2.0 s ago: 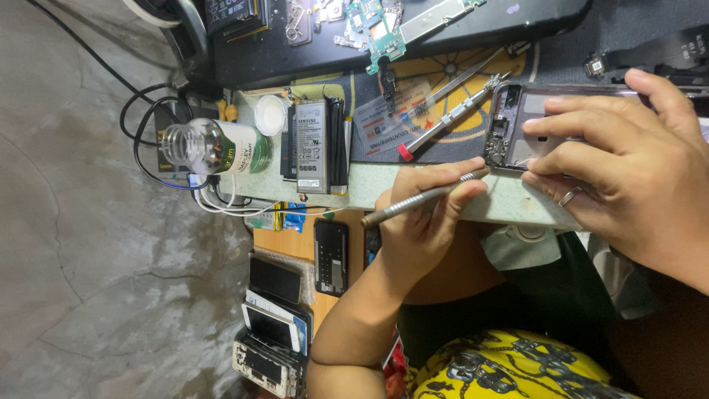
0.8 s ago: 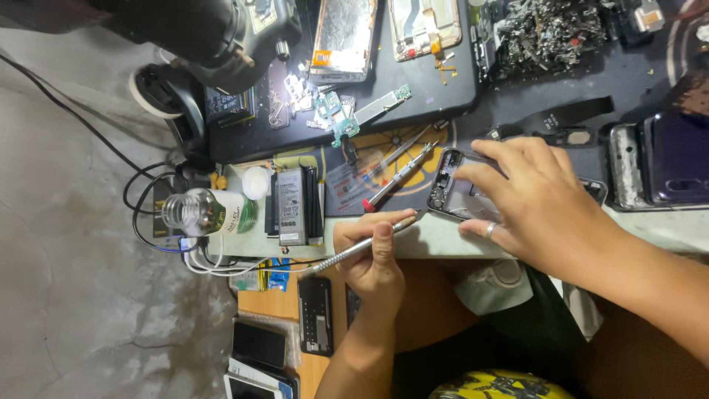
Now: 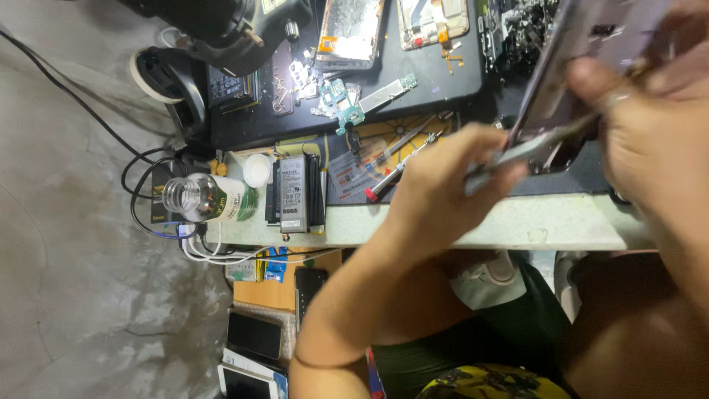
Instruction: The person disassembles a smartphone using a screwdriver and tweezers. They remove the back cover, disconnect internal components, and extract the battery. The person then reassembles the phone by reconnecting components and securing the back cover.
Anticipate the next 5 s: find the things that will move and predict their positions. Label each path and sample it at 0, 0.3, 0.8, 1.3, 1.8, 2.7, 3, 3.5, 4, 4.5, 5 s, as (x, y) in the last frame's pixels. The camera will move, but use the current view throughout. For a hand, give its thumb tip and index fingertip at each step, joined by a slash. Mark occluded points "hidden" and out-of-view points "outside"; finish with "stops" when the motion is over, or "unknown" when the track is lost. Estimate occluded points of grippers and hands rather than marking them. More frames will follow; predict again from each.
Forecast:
silver craft knife: (526, 150) (408, 33) (393, 28) (396, 20) (341, 22) (458, 102) (482, 76) (480, 54) (493, 59) (471, 31) (463, 27)
lilac phone frame: (593, 61) (511, 17) (499, 20) (500, 56) (461, 18) (467, 192) (487, 188) stops
black flex ribbon cable: (539, 114) (539, 114) (539, 114) (539, 114) (539, 114) (532, 124) (533, 97) (534, 96) (534, 96) (553, 94) (548, 89)
small black speaker module with orange tab: (570, 132) (570, 132) (556, 134) (519, 161) (527, 161) (541, 161) stops
left hand: (519, 173)/(503, 142) (435, 50)/(438, 34) (413, 44)/(415, 40) (415, 54)/(419, 57) (375, 40)/(388, 42) (447, 133)/(439, 123) (480, 112)/(461, 90) (484, 100)/(476, 100) (505, 114)/(492, 101) (489, 101)/(494, 66) (487, 97)/(491, 61)
right hand: (589, 66)/(614, 47) (606, 88)/(599, 89) (573, 141)/(575, 127) (535, 176)/(544, 169) (529, 150)/(499, 123) (527, 136)/(535, 114) (544, 117)/(550, 100) (549, 116)/(563, 69) (559, 126)/(544, 105) (555, 101)/(535, 94) (562, 101)/(535, 98)

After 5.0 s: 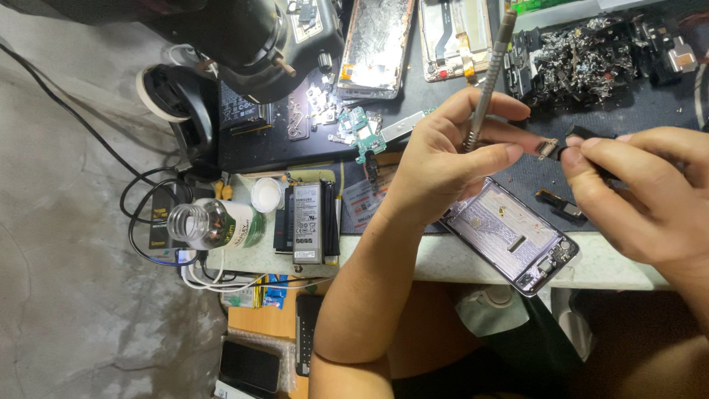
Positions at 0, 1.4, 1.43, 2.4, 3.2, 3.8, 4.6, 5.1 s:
silver craft knife: (491, 81) (501, 96) (501, 96) (495, 86) (490, 95) (446, 86) (395, 178) (382, 165)
lilac phone frame: (507, 233) (507, 233) (507, 233) (507, 233) (507, 233) (507, 233) (507, 233) (490, 227)
black flex ribbon cable: (578, 146) (572, 150) (569, 150) (591, 142) (592, 152) (594, 119) hidden hidden
left hand: (515, 149)/(517, 114) (534, 168)/(524, 146) (532, 167)/(523, 146) (513, 139)/(527, 131) (507, 141)/(516, 135) (487, 123)/(485, 116) (432, 125)/(426, 124) (430, 113)/(427, 123)
right hand: (589, 157)/(564, 154) (574, 173)/(564, 173) (573, 174)/(563, 173) (625, 129)/(620, 111) (690, 118)/(692, 93) (660, 98)/(674, 72) (469, 58)/(494, 39) (478, 279)/(501, 227)

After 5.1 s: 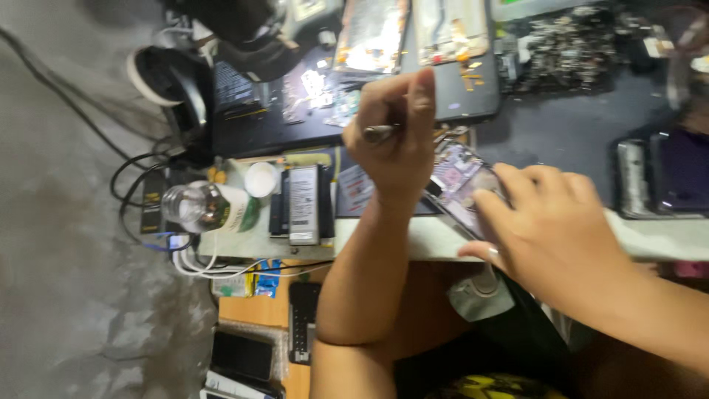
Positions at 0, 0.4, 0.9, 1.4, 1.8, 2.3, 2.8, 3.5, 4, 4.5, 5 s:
silver craft knife: (379, 133) (393, 138) (383, 146) (387, 139) (391, 141) (400, 141) (423, 147) (433, 144) (441, 152) (455, 152) (458, 152)
lilac phone frame: (482, 199) (486, 201) (540, 217) outside outside outside stops
left hand: (426, 78)/(424, 90) (438, 77)/(431, 84) (428, 83)/(423, 93) (431, 79)/(423, 90) (438, 78)/(430, 88) (445, 77)/(435, 86) (458, 81)/(449, 90) (473, 73)/(462, 85) (478, 84)/(467, 92) stops
right hand: (471, 249)/(493, 197) (478, 237)/(491, 186) (536, 266)/(534, 200) outside outside (568, 204)/(563, 173) (581, 159)/(567, 145) (630, 153)/(631, 134) (654, 125)/(660, 105) (666, 103)/(675, 80) (675, 114)/(686, 91)

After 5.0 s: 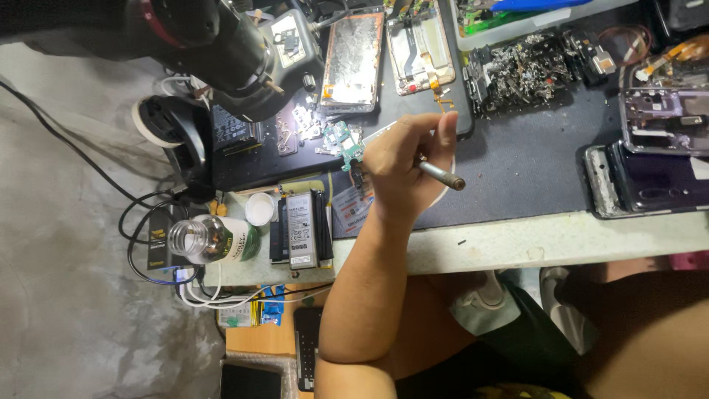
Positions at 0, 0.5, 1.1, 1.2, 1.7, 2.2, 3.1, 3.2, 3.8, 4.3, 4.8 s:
silver craft knife: (440, 174) (426, 169) (431, 173) (430, 173) (434, 173) (432, 170) (431, 156) (432, 157) (426, 159) (399, 72) (368, 121)
black phone with white battery: hidden (487, 208) (472, 214) (475, 214) (482, 215) (482, 215) (480, 198) (482, 197) (490, 188) (490, 188) (468, 212)
left hand: (452, 115)/(443, 121) (434, 112)/(427, 114) (432, 123)/(428, 124) (432, 123)/(427, 122) (435, 121)/(430, 120) (438, 116)/(429, 120) (430, 115)/(423, 115) (428, 114)/(424, 114) (439, 107)/(433, 112) (401, 94)/(428, 99) (345, 100)/(379, 92)
right hand: (635, 127)/(642, 106) (514, 238)/(523, 210) (528, 238)/(525, 220) (534, 240)/(530, 225) (582, 238)/(581, 228) (607, 209)/(582, 172) (536, 193)/(472, 154) (537, 194)/(474, 155) (552, 189)/(505, 128) (558, 192)/(521, 133) (516, 243)/(493, 181)

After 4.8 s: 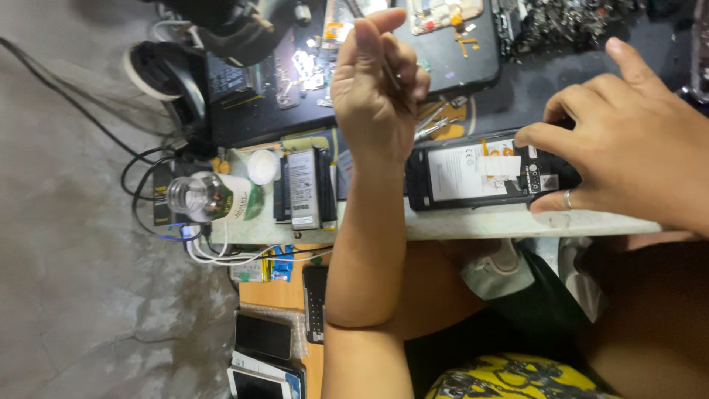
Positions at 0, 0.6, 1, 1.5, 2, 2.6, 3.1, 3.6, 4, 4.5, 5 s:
silver craft knife: (382, 61) (459, 64) (480, 29) (416, 81) (437, 97) hidden hidden hidden hidden hidden hidden
black phone with white battery: (493, 172) (492, 157) (492, 157) (484, 169) (488, 170) (488, 170) (488, 170) (482, 172) (486, 175) (483, 183) (474, 173)
red-capped screwdriver: (432, 130) (432, 130) (432, 130) (432, 130) (432, 130) (510, 67) (529, 19) (465, 29) (468, 27) (491, 39) (485, 98)
left hand: (355, 33)/(397, 23) (489, 83)/(494, 69) (465, 52)/(466, 12) (414, 110)/(420, 104) (432, 128)/(427, 122) (494, 82)/(496, 63) outside (433, 0)/outside (438, 2)/outside (473, 5)/outside (449, 80)/(408, 53)
right hand: (545, 208)/(527, 136) (536, 134)/(544, 120) (510, 186)/(509, 125) (505, 212)/(484, 149) (491, 183)/(488, 129) (550, 89)/(568, 24) (628, 86)/(615, 70) (538, 204)/(528, 145) (535, 218)/(535, 158) (545, 217)/(525, 162) (532, 204)/(524, 151)

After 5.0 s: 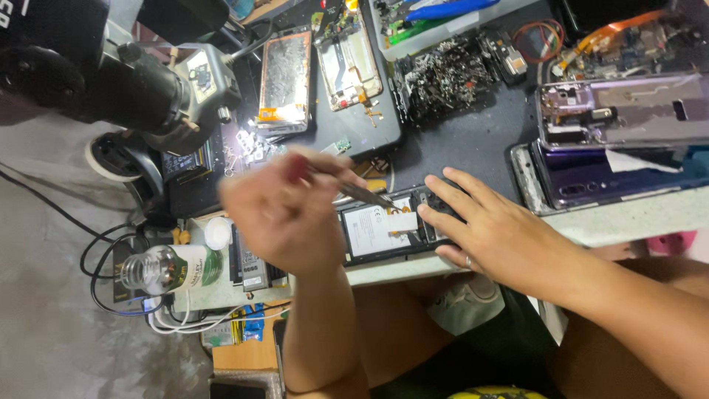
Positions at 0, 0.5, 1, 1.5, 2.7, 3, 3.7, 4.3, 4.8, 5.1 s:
black phone with white battery: (401, 224) (409, 221) (417, 223) (407, 220) (403, 224) stops
red-capped screwdriver: (349, 188) (373, 190) (398, 198) (415, 207) (420, 221) (411, 224) (415, 235) (398, 236) (413, 243) (411, 241)
left hand: (318, 180)/(281, 165) (381, 188)/(345, 177) (411, 199)/(376, 182) (434, 216)/(410, 194) (426, 222)/(411, 203) (423, 222)/(397, 204) (416, 234)/(408, 226) (410, 229)/(390, 219) (408, 246)/(409, 217) (412, 240)/(406, 227)
right hand: (442, 250)/(427, 206) (443, 249)/(434, 197) (451, 253)/(454, 215) (451, 249)/(455, 207) (454, 250)/(467, 221) (457, 252)/(464, 219) (454, 253)/(457, 218) (443, 252)/(452, 215) (448, 252)/(456, 220) (449, 254)/(456, 220)

